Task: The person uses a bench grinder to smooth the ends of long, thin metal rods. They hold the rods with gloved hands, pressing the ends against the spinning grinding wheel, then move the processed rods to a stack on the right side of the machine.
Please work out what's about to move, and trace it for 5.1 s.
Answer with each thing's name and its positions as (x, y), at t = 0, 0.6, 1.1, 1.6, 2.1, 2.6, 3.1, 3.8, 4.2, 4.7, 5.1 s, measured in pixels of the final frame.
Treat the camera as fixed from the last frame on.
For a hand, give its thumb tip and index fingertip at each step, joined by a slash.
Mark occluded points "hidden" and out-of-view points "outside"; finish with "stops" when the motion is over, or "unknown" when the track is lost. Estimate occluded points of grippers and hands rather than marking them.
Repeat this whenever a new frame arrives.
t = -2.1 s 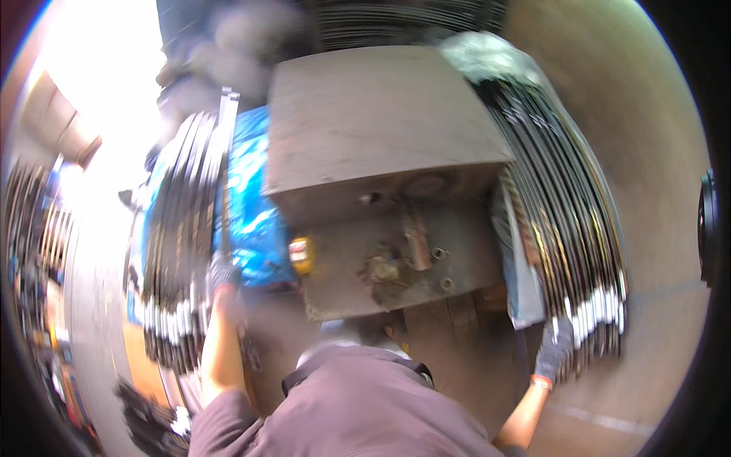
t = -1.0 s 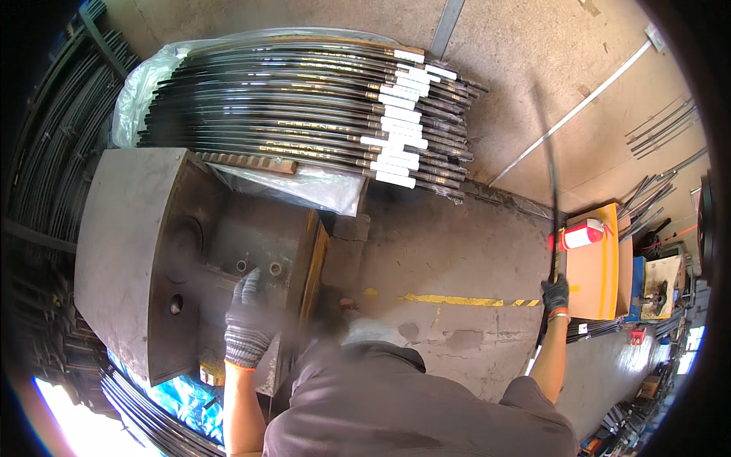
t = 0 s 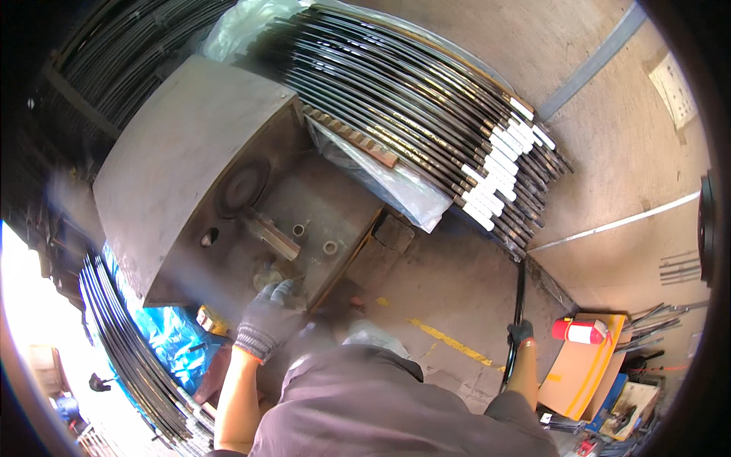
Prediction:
bunch of long black metal rods with white labels: (519, 311) (449, 259) (430, 253) (382, 287) (353, 310) (344, 299) (332, 287) (333, 282) stops
left hand: (298, 317)/(288, 280) (333, 302)/(332, 268) (303, 319)/(291, 288) (273, 235)/(279, 232) (250, 229)/(261, 238) (283, 223)/(283, 230) (280, 220)/(279, 231) stops
right hand: (509, 326)/(515, 326) (494, 350)/(502, 338) (474, 311)/(482, 296) (397, 313)/(403, 298) (393, 319)/(405, 317) (370, 299)/(373, 308) (329, 268)/(331, 277) (329, 266)/(331, 273) (326, 265)/(326, 267) (320, 262)/(323, 268) (320, 258)/(323, 265)

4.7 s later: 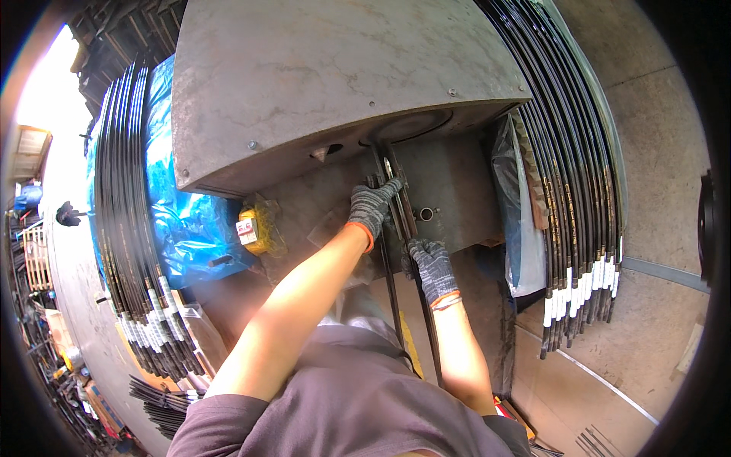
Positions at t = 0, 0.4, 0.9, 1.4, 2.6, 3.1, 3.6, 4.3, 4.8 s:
bunch of long black metal rods with white labels: (410, 274) (410, 274) (410, 275) (409, 272) (414, 292) (403, 291) (414, 276) stops
left hand: (403, 178)/(395, 185) (401, 178)/(393, 186) (402, 175)/(394, 183) (401, 177)/(391, 186) (374, 160)/(382, 175) (373, 170)/(372, 188) (403, 184)/(396, 198) (402, 181)/(395, 190) (403, 180)/(399, 191)
right hand: (409, 246)/(407, 254) (410, 241)/(407, 249) (412, 245)/(403, 249) (408, 240)/(406, 246) (419, 279)/(416, 276) (403, 288)/(403, 287) (412, 253)/(411, 254) (408, 248)/(410, 248) (408, 245)/(409, 245)

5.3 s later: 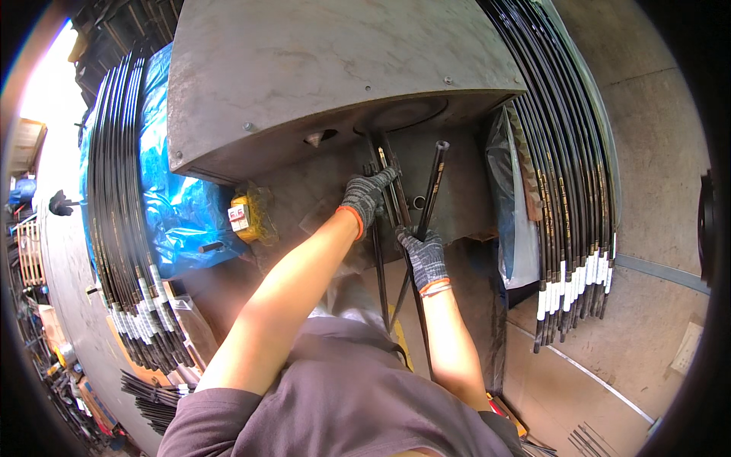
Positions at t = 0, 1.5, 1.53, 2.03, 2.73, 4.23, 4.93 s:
bunch of long black metal rods with white labels: (408, 263) (408, 257) (408, 258) (414, 273) (424, 279) (414, 257) (413, 256)
left hand: (396, 168)/(394, 181) (396, 166)/(394, 180) (395, 166)/(393, 181) (370, 156)/(371, 174) (388, 163)/(367, 160) (399, 179)/(386, 185) (400, 178)/(387, 183)
right hand: (399, 234)/(400, 232) (400, 231)/(400, 231) (400, 231)/(400, 231) (404, 272)/(405, 270) (416, 265)/(413, 268) (403, 240)/(408, 237) (403, 235)/(406, 234)

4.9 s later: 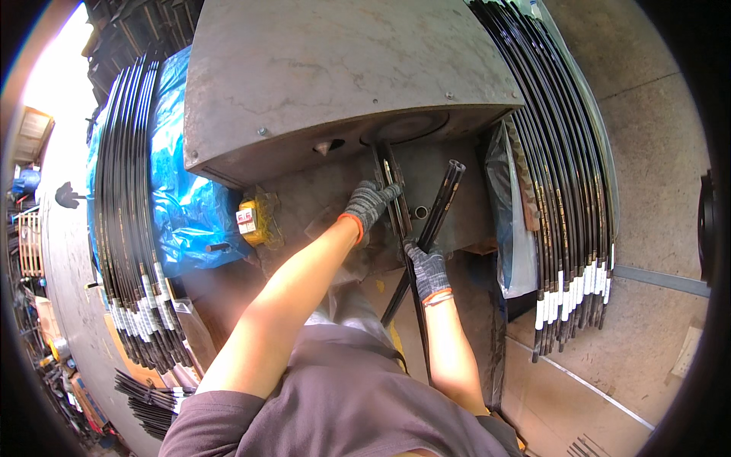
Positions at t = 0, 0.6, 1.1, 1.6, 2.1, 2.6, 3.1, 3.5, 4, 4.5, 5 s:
bunch of long black metal rods with white labels: (413, 265) (414, 263) (414, 265) (411, 277) (386, 273) (366, 273) (353, 276) (351, 271) (351, 273) (363, 276) (363, 272)
left hand: (402, 189)/(389, 194) (398, 186)/(384, 195) (402, 189)/(386, 192) (388, 191)/(388, 190) (382, 197)/(393, 203) (360, 192)/(371, 193) (346, 205)/(355, 211) (344, 199)/(354, 205) (343, 195)/(355, 203) (352, 199)/(364, 209) (354, 197)/(358, 208)
right hand: (404, 245)/(407, 243) (405, 243)/(407, 243) (404, 247)/(405, 245) (399, 276)/(398, 270) (393, 296)/(375, 298) (373, 290)/(360, 298) (358, 289)/(348, 298) (354, 285)/(351, 297) (358, 290)/(350, 299) (366, 300)/(364, 307) (367, 295)/(366, 305)

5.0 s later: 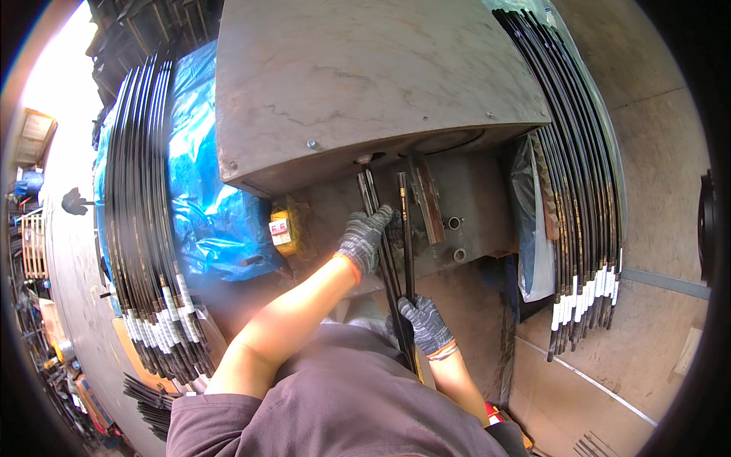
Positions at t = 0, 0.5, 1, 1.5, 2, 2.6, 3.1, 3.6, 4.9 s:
bunch of long black metal rods with white labels: (396, 280) (400, 287) (400, 283) (421, 293) (447, 287) (451, 275) (451, 277) (460, 294) (460, 289)
left hand: (389, 207)/(392, 218) (391, 202)/(398, 212) (391, 190)/(396, 202) (429, 224)/(427, 231) (455, 207)/(456, 216) (452, 191)/(454, 199) (454, 186)/(457, 196) (461, 200)/(467, 214) (457, 173)/(462, 188)
right hand: (400, 302)/(397, 311) (404, 318)/(400, 322) (400, 312)/(399, 319) (443, 286)/(437, 295) (460, 283)/(457, 292) (461, 269)/(460, 278) (454, 267)/(458, 273) (458, 301)/(452, 305) (449, 319)/(446, 315)

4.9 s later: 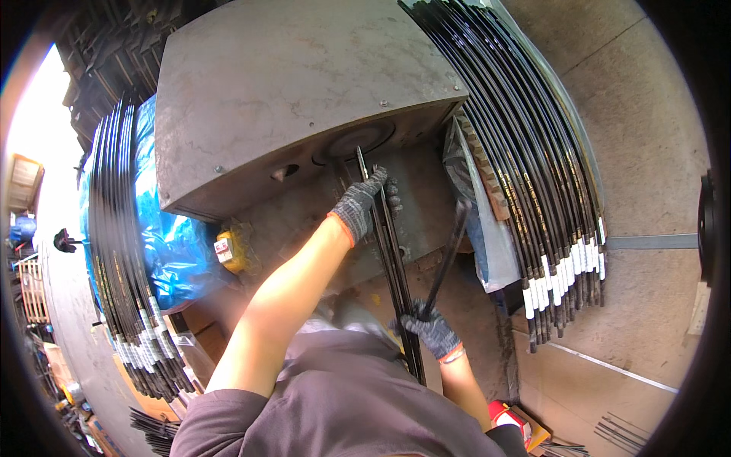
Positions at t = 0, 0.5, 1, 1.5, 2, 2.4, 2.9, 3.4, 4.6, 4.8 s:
bunch of long black metal rods with white labels: (404, 288) (408, 289) (409, 285) (410, 291) (405, 293) (380, 260) (535, 208) (530, 163) hidden hidden
left hand: (382, 171)/(390, 185) (383, 176)/(391, 189) (383, 173)/(391, 186) (395, 210)/(407, 212) (418, 254)/(423, 237) (319, 121)/(327, 126) (388, 217)/(395, 205) (247, 266)/(244, 253) (147, 267)/(144, 265) (149, 265)/(145, 265)
right hand: (402, 320)/(399, 317) (405, 313)/(406, 316) (403, 311)/(406, 311) (414, 320)/(405, 326) (409, 323)/(392, 323) (420, 347)/(428, 324) (537, 292)/(553, 280) (528, 181)/(559, 174) (520, 250)/(543, 234) (508, 244)/(533, 225)

